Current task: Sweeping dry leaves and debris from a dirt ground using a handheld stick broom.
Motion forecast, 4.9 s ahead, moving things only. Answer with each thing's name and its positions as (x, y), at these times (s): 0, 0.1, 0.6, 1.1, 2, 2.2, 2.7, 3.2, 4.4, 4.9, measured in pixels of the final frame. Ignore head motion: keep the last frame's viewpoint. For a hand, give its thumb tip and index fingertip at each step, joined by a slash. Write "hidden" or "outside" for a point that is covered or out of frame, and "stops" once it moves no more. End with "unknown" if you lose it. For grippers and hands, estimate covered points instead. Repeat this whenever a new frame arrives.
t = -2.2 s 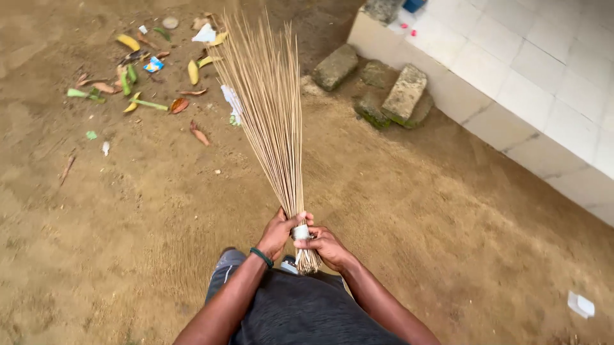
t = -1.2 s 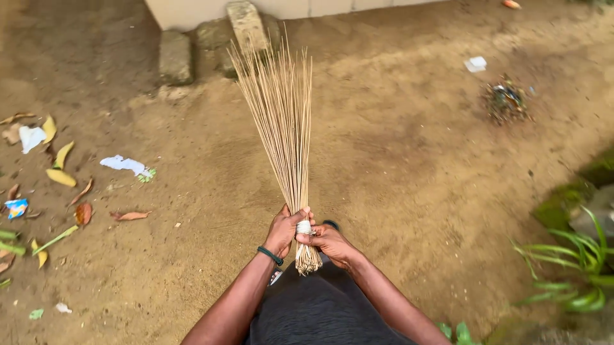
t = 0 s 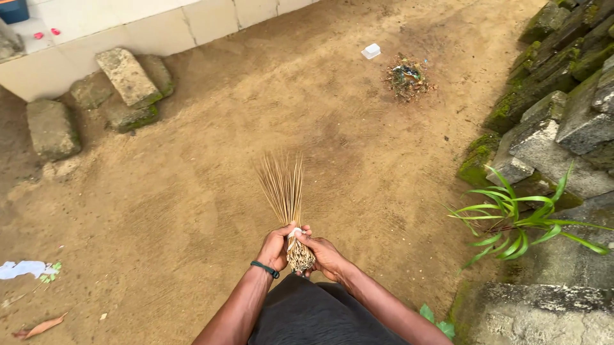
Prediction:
stick broom: (290, 211) (295, 210) (297, 192) (295, 198) (302, 205) (305, 209) (306, 217) (292, 220) (307, 208) (304, 214)
left hand: (291, 223)/(304, 227) (297, 220)/(310, 225) (302, 209)/(310, 211) (298, 209)/(303, 215) (306, 215)/(314, 226) (309, 221)/(316, 231) (308, 229)/(313, 237) (301, 231)/(304, 230) (318, 232)/(326, 229) (305, 216)/(317, 221)
right hand: (300, 232)/(292, 250) (309, 228)/(299, 247) (307, 227)/(300, 241) (295, 235)/(289, 245) (313, 231)/(304, 246) (313, 238)/(305, 250) (305, 251)/(305, 262) (306, 232)/(309, 224) (288, 239)/(292, 227) (307, 217)/(307, 216)

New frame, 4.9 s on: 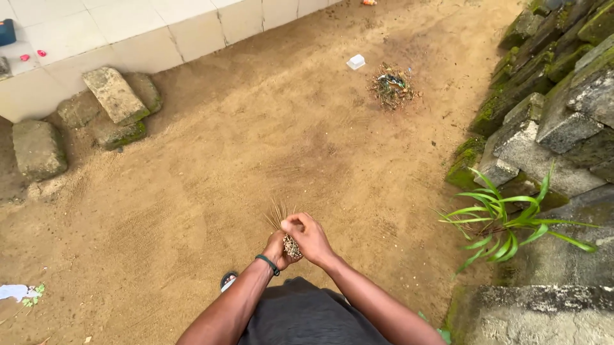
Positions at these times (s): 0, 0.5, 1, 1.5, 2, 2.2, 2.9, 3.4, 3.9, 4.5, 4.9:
stick broom: (285, 222) (284, 227) (283, 232) (294, 243) (300, 240) (301, 241) (298, 238) (285, 236) (280, 254) (272, 256) (236, 279)
left hand: (288, 225)/(300, 229) (292, 230)/(293, 226) (291, 231)/(294, 227) (289, 236)/(304, 242) (295, 237)/(305, 233) (297, 237)/(307, 235) (295, 239)/(304, 233) (284, 234)/(297, 236) (271, 243)/(288, 249) (260, 248)/(279, 252) (221, 282)/(243, 279)
right hand: (285, 224)/(287, 223) (298, 238)/(292, 229) (298, 238)/(291, 230) (304, 236)/(295, 235) (314, 232)/(296, 233) (314, 234)/(299, 235) (312, 237)/(298, 233) (295, 231)/(284, 232) (283, 248)/(275, 243) (275, 251)/(268, 247) (233, 289)/(230, 279)

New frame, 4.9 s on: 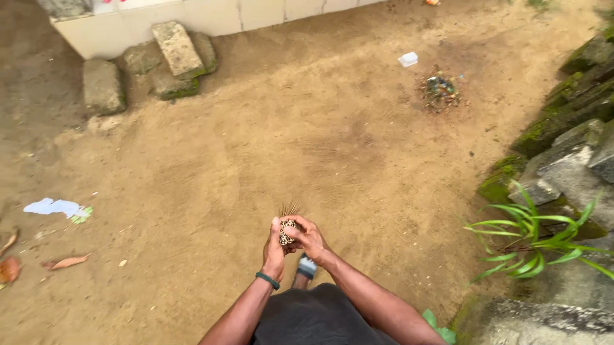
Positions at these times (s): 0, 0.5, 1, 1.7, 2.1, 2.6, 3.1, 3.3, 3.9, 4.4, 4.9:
stick broom: (288, 223) (236, 272) (221, 264) (231, 222) (191, 240) (101, 319) outside outside outside outside outside
left hand: (275, 223)/(292, 226) (219, 277)/(237, 269) (213, 285)/(220, 267) (240, 249)/(231, 237) (230, 281)/(209, 269) (157, 335)/(155, 324) outside outside outside outside outside
right hand: (288, 229)/(283, 222) (228, 289)/(225, 277) (230, 270)/(228, 262) (242, 235)/(238, 233) (217, 258)/(216, 266) (124, 337)/outside outside outside outside outside outside

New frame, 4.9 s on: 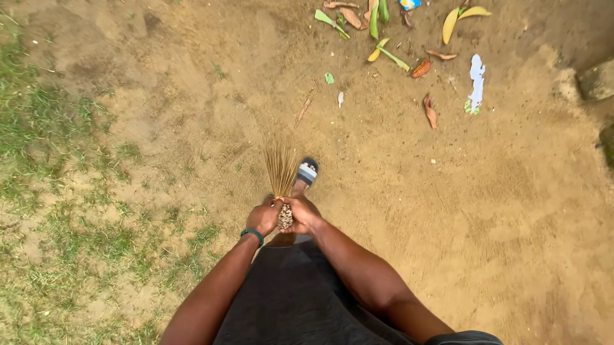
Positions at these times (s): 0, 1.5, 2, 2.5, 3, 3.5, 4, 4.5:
stick broom: (282, 184) (346, 90) (307, 92) (321, 111) (330, 116) (340, 172) (376, 150) (380, 147)
thin brown twig: (304, 108) (353, 48) stops
small pale green scrap: (329, 79) hidden (338, 77) (354, 76) stops
small white scrap: (341, 99) hidden (359, 89) stops
left hand: (276, 206)/(275, 202) (291, 141)/(287, 143) (268, 108)/(269, 113) (271, 117)/(266, 121) (275, 126)/(273, 129) (295, 139)/(295, 132) (322, 142)/(322, 136) (354, 139)/(352, 135)
right hand: (280, 196)/(271, 202) (324, 123)/(324, 121) (310, 105)/(306, 104) (297, 136)/(294, 138) (310, 129)/(314, 129) (313, 164)/(310, 163) (335, 180)/(342, 181) (350, 165)/(349, 167)

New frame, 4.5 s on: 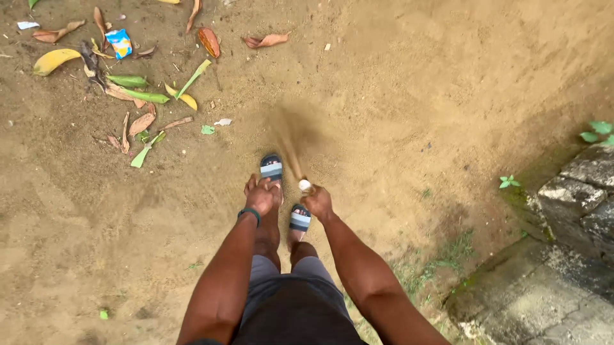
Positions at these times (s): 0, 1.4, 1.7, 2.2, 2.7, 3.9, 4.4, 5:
stick broom: (293, 153) (374, 125) (300, 107) (407, 77) (295, 82) (314, 3) (296, 8) outside
left hand: (278, 186)/(273, 180) (282, 152)/(273, 149) (304, 139)/(294, 135) (327, 108)/(318, 105) (316, 96)/(307, 95) (283, 62)/(277, 62) (275, 72)/(271, 73) (272, 47)/(266, 51)
right hand: (307, 200)/(309, 195) (352, 162)/(360, 161) (335, 151)/(334, 138) (400, 120)/(402, 116) (345, 123)/(341, 109) (342, 55)/(344, 37) (324, 48)/(323, 36) (360, 16)/(356, 17)

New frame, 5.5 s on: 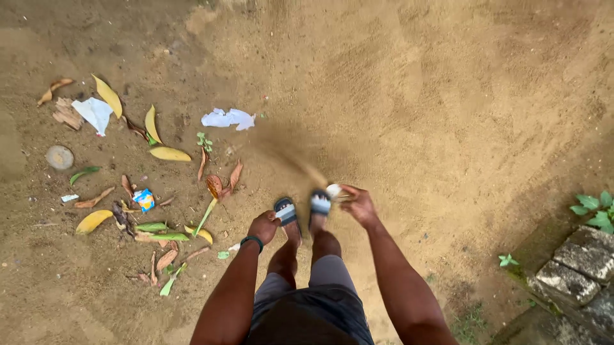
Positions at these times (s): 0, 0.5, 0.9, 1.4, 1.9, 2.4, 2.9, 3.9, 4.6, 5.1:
stick broom: (302, 168) (299, 128) (309, 90) (283, 98) (339, 33) (305, 14) (240, 43) outside outside (286, 8)
long crumpled white paper strip: (228, 119) (227, 112) (210, 116) (210, 133) stops
left hand: (280, 220)/(276, 215) (282, 191)/(276, 190) (294, 156)/(287, 153) (295, 148)/(289, 149) (290, 128)/(282, 127) (275, 98)/(269, 99) (248, 77)/(244, 81) (229, 51)/(226, 56) (266, 53)/(266, 56) (296, 40)/(314, 52)
right hand: (340, 205)/(337, 186) (325, 163)/(320, 150) (354, 124)/(352, 110) (339, 118)/(331, 106) (342, 78)/(347, 66) (346, 55)/(346, 36) (296, 41)/(287, 31) outside (292, 20)/(295, 9) (343, 42)/(334, 27)

